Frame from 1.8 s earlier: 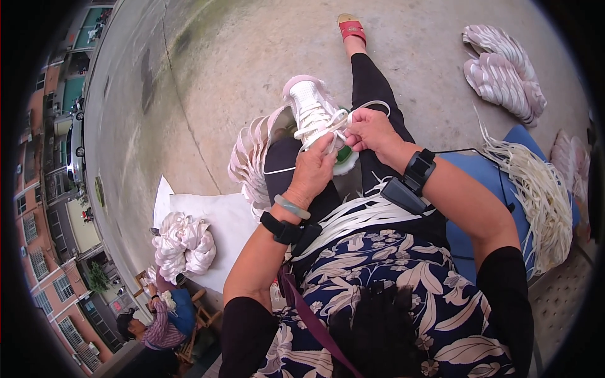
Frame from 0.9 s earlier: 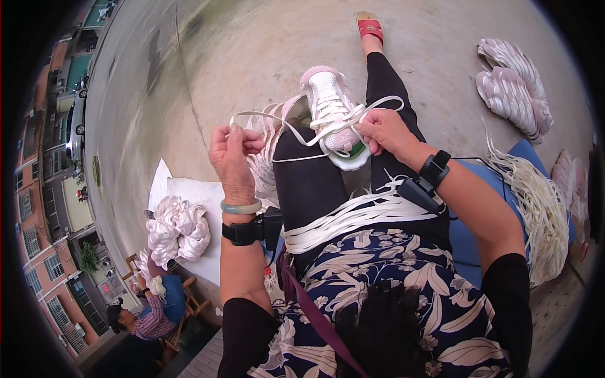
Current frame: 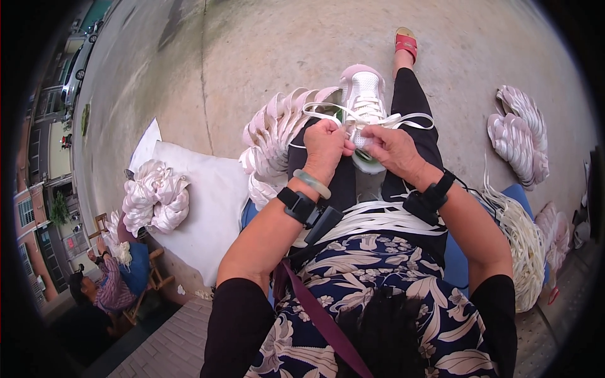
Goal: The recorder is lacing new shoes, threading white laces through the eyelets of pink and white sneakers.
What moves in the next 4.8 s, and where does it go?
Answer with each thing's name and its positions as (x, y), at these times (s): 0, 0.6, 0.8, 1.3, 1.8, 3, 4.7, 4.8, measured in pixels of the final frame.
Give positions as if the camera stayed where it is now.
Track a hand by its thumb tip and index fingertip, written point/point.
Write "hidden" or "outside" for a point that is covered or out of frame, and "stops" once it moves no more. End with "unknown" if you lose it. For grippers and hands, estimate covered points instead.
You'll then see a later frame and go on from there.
white flat shoelace: (361, 119) (360, 118) (360, 118) (361, 117) (373, 139) (381, 122) (368, 124) (365, 125)
pink and white sneaker upper: hidden hidden hidden hidden hidden hidden (225, 151) (219, 176)
nested stack of pink and white sneaker uppers: (272, 137) (272, 137) (272, 137) (272, 137) (272, 137) (272, 137) (270, 171) (271, 185)
left hand: (346, 126)/(345, 133) (345, 133)/(344, 137) (348, 140)/(346, 141) (346, 139)/(345, 140) (343, 138)/(343, 131) (378, 139)/(382, 145) (198, 157)/(206, 159) (185, 199)/(195, 201)
right hand: (369, 146)/(367, 136) (367, 141)/(366, 135) (362, 140)/(364, 136) (353, 139)/(359, 137) (433, 167)/(438, 168) (391, 135)/(387, 132) (388, 142)/(393, 143) (387, 139)/(393, 141)

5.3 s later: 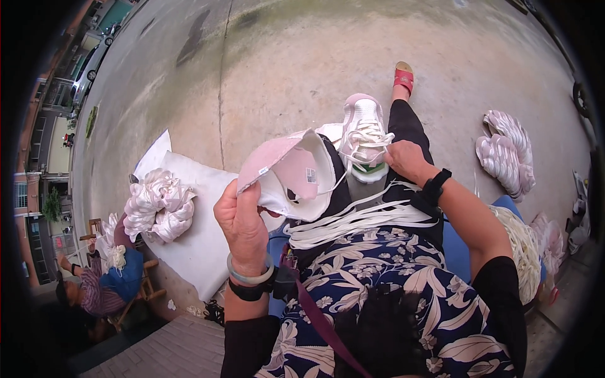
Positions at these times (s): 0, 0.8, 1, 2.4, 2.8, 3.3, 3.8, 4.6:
pink and white laced sneaker upper: (365, 135) (356, 119) hidden hidden hidden hidden hidden hidden
white flat shoelace: (369, 142) (361, 122) hidden hidden hidden hidden hidden hidden
pink and white sneaker upper: (286, 174) (309, 124) (336, 117) (383, 131) (382, 126) (384, 132) stops
nested stack of pink and white sneaker uppers: (278, 188) (263, 184) stops
left hand: (247, 181)/(260, 177) (291, 127)/(302, 141) (291, 152)/(295, 156) (352, 152)/(347, 150) (353, 151)/(349, 152) (353, 151)/(350, 146) (357, 162)/(353, 151) (367, 166)/(361, 149)
right hand: (387, 154)/(394, 158) (314, 184)/(318, 167) (353, 144)/(345, 138) (406, 144)/(407, 138) (388, 161)/(393, 146) (385, 98)/(388, 107) (371, 106)/(381, 104) (392, 156)/(392, 151)

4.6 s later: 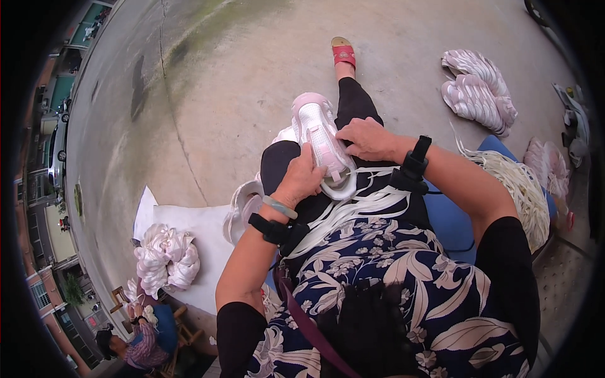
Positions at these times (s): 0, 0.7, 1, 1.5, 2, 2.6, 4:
pink and white sneaker upper: (321, 142) (333, 135) (333, 135) (333, 135) (333, 135) (333, 135) (317, 137)
white flat shoelace: hidden (378, 121) (351, 142) (367, 154) (375, 155) (362, 119) (344, 127)
left hand: (324, 169)/(314, 152) (319, 168)/(319, 160) (365, 161)/(365, 135) (360, 175)/(374, 131) (341, 170)/(342, 175) (168, 184)/(174, 181) (314, 143)/(310, 138)
right hand: (347, 149)/(345, 143) (382, 126)/(383, 129) (371, 140)/(354, 129) (377, 146)/(372, 148) (400, 160)/(399, 152) (502, 111)/(498, 107) (357, 101)/(358, 103)

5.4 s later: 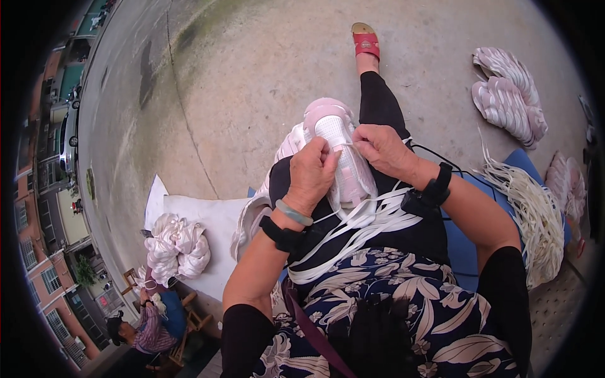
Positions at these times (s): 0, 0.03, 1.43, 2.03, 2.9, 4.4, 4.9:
white flat shoelace: (345, 145) (345, 145) (339, 148) (339, 149) (309, 159) (335, 129) (334, 134)
left hand: (337, 153)/(327, 153) (337, 153)/(327, 154) (336, 157)/(328, 149) (335, 157)/(330, 151) (210, 204)/(206, 203) (66, 233)/(63, 225) (85, 226)/(93, 232)
right hand: (358, 143)/(358, 143) (358, 143)/(358, 143) (352, 142)/(351, 140) (348, 149)/(347, 149) (369, 146)/(359, 134) unknown

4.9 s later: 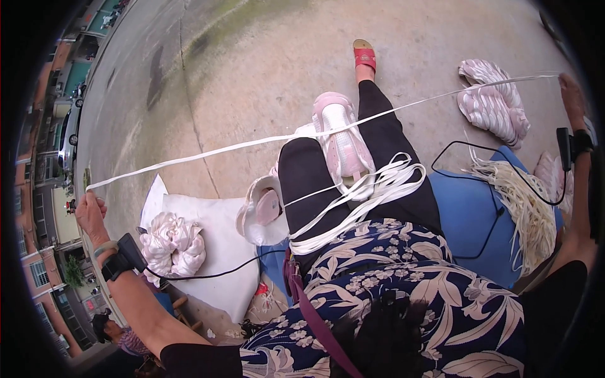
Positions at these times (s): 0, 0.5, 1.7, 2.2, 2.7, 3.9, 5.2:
left hand: (90, 190)/(98, 198) (324, 157)/(320, 165) (337, 147)/(334, 146) (317, 134)/(318, 138) (321, 131)/(320, 132) (338, 152)/(327, 134) (328, 143)/(330, 136)

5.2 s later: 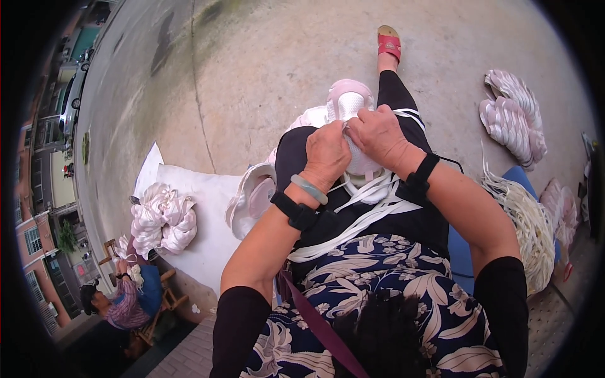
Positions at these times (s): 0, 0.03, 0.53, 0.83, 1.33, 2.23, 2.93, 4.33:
white flat shoelace: (347, 123) (347, 123) (376, 135) (386, 142) (358, 125) (365, 132) (369, 119) (361, 122)
left hand: (341, 135)/(344, 127) (342, 134)/(345, 127) (342, 139)/(339, 130) (350, 138)/(337, 131) (335, 113)/(322, 98) (330, 123)/(330, 120) (347, 129)/(343, 121) (358, 142)/(359, 132)
right hand: (353, 133)/(356, 129) (354, 133)/(355, 129) (461, 168)/(470, 173) (494, 199)/(500, 204) (390, 139)/(385, 123) (429, 154)/(431, 160) (407, 132)/(409, 124) (375, 122)/(376, 120)

